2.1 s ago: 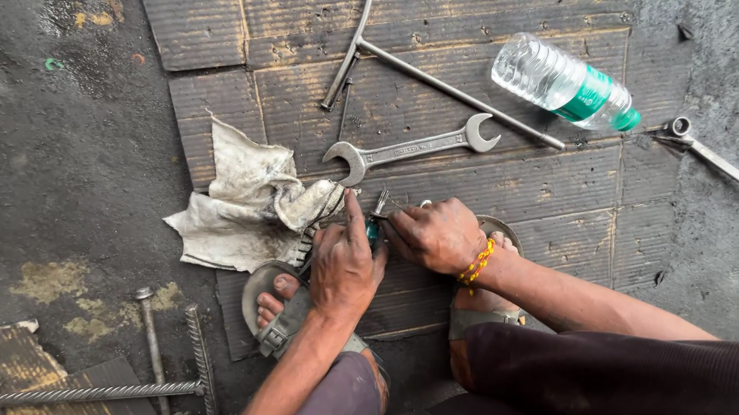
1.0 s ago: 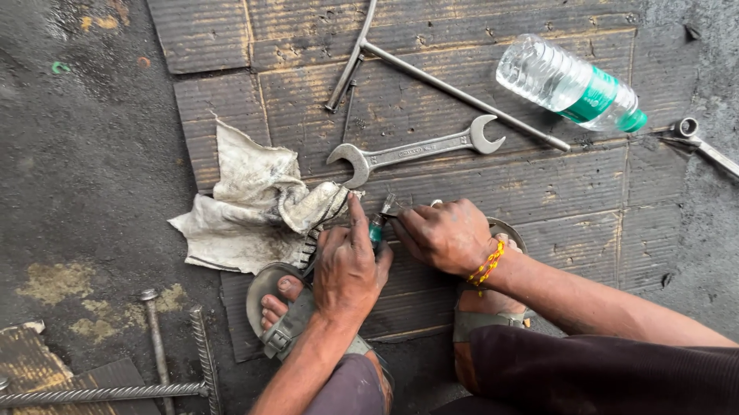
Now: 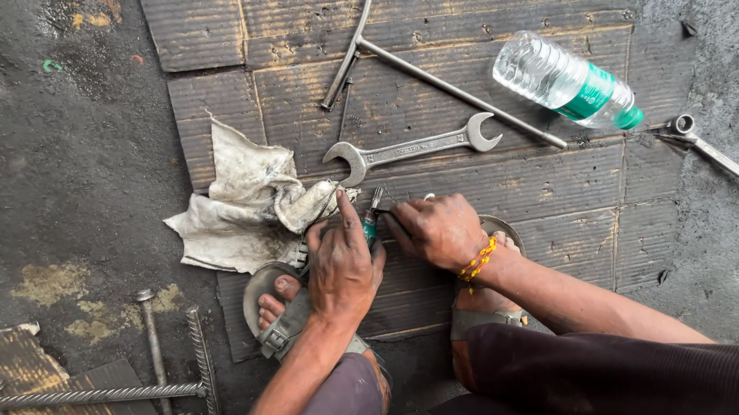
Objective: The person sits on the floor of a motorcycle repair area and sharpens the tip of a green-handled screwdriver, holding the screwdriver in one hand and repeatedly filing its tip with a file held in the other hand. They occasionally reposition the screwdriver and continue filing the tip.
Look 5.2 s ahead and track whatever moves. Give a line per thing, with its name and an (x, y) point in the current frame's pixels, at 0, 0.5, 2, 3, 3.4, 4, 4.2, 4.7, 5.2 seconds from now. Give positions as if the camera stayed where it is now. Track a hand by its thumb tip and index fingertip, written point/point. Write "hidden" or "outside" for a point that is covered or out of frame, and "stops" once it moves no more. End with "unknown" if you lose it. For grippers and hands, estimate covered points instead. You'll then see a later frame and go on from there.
short green-handled screwdriver: (371, 222) (371, 224) (371, 228) (372, 228) (374, 230) (371, 226) (371, 219) (384, 206) (382, 217)
flat dark metal file: (387, 212) (382, 220) (386, 216) (386, 219) (395, 203) (430, 176) (432, 178) (438, 187) (439, 190)
left hand: (382, 246)/(338, 192) (379, 247)/(342, 193) (377, 248)/(345, 194) (379, 248)/(343, 194) (380, 248)/(344, 197) (380, 244)/(359, 225) (385, 235)/(357, 216) (395, 218)/(391, 223) (380, 219)/(392, 239)
right hand: (389, 223)/(407, 221) (387, 234)/(403, 228) (389, 230)/(406, 227) (389, 233)/(407, 230) (395, 221)/(409, 216) (420, 180)/(425, 174) (423, 183)/(423, 172) (430, 196)/(425, 179) (419, 202)/(424, 192)

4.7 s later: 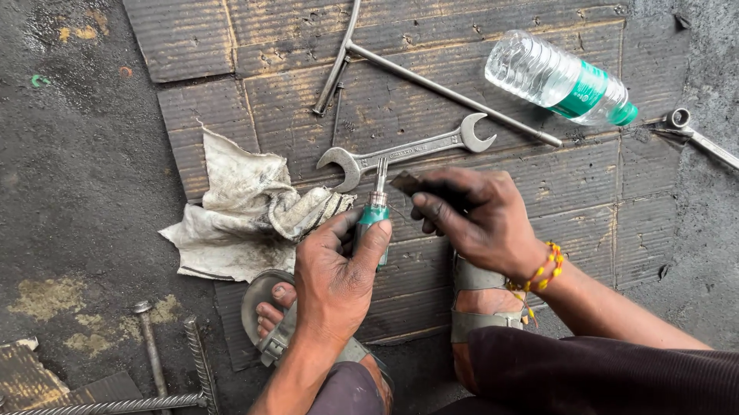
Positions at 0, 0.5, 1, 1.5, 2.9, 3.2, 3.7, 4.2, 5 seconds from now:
short green-handled screwdriver: (375, 212) (375, 223) (375, 232) (366, 232) (358, 233) (352, 229) (368, 213) (391, 207) (352, 197)
flat dark metal file: (430, 191) (431, 195) (427, 201) (419, 209) (420, 207) (420, 205) (448, 195) (454, 202) (446, 204)
dirty white rag with stripes: (251, 213) (251, 213) (251, 213) (251, 213) (251, 213) (251, 213) (251, 213) (251, 213) (381, 269)
left hand: (386, 225)/(383, 228) (373, 225)/(386, 244) (362, 223)/(388, 238) (348, 225)/(381, 240) (335, 217)/(369, 233) (353, 218)/(375, 229) (396, 235)/(355, 224) (393, 239)/(371, 212) (383, 255)/(361, 244)
right hand: (422, 201)/(416, 183) (411, 207)/(416, 196) (409, 213)/(411, 203) (409, 220)/(412, 205) (418, 215)/(426, 206) (434, 212)/(435, 202) (426, 228)/(444, 215) (422, 235)/(433, 211) (407, 282)/(389, 228)

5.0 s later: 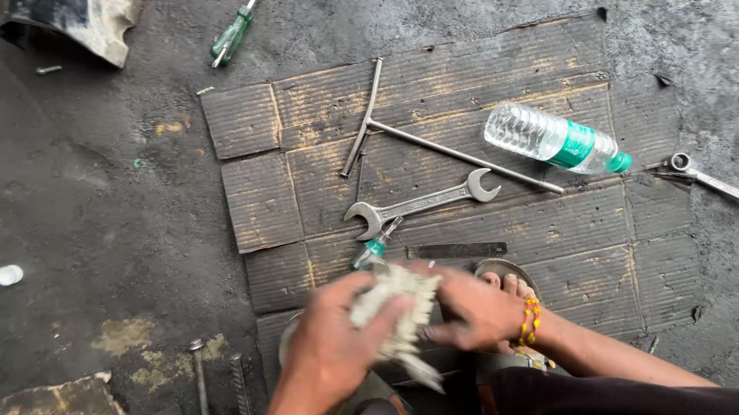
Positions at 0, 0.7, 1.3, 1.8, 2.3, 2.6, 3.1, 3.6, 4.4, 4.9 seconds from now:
short green-handled screwdriver: (375, 246) (375, 246) (375, 246) (377, 249) (389, 247) (398, 254) (402, 260) stops
flat dark metal file: (457, 250) (457, 250) (444, 253) (442, 257) (440, 266) (450, 243) (437, 250) stops
dirty white rag with stripes: (396, 311) (432, 347) stops
left hand: (394, 297)/(378, 289) (431, 381)/(405, 366) (426, 385)/(394, 359) (387, 267)/(357, 252) (397, 257)/(383, 256) (404, 265)/(399, 267) (422, 275)/(411, 271) (420, 277)/(409, 270) (419, 278)/(400, 268) (418, 279)/(393, 266)
right hand: (422, 325)/(403, 276) (455, 342)/(437, 311) (441, 276)/(441, 248) (454, 264)/(443, 241) (454, 266)/(452, 255) (449, 260)/(456, 246) (430, 262)/(423, 234) (434, 267)/(425, 240) stops

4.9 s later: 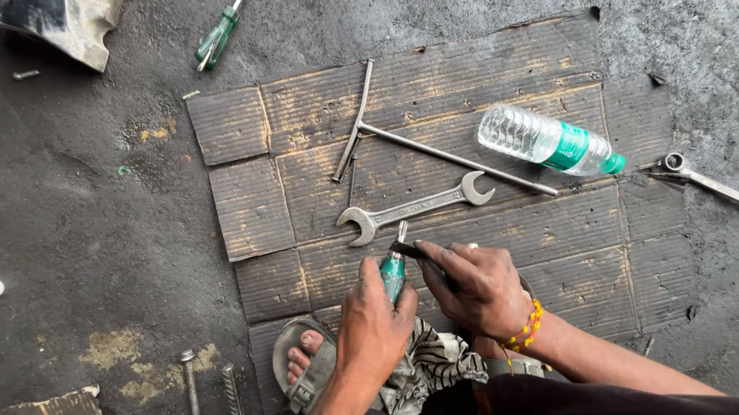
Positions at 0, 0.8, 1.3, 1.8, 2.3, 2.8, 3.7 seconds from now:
left hand: (410, 285)/(385, 271) (405, 285)/(376, 268) (403, 283)/(374, 270) (399, 284)/(377, 264) (393, 285)/(375, 262) (403, 274)/(378, 255) (402, 277)/(380, 256)

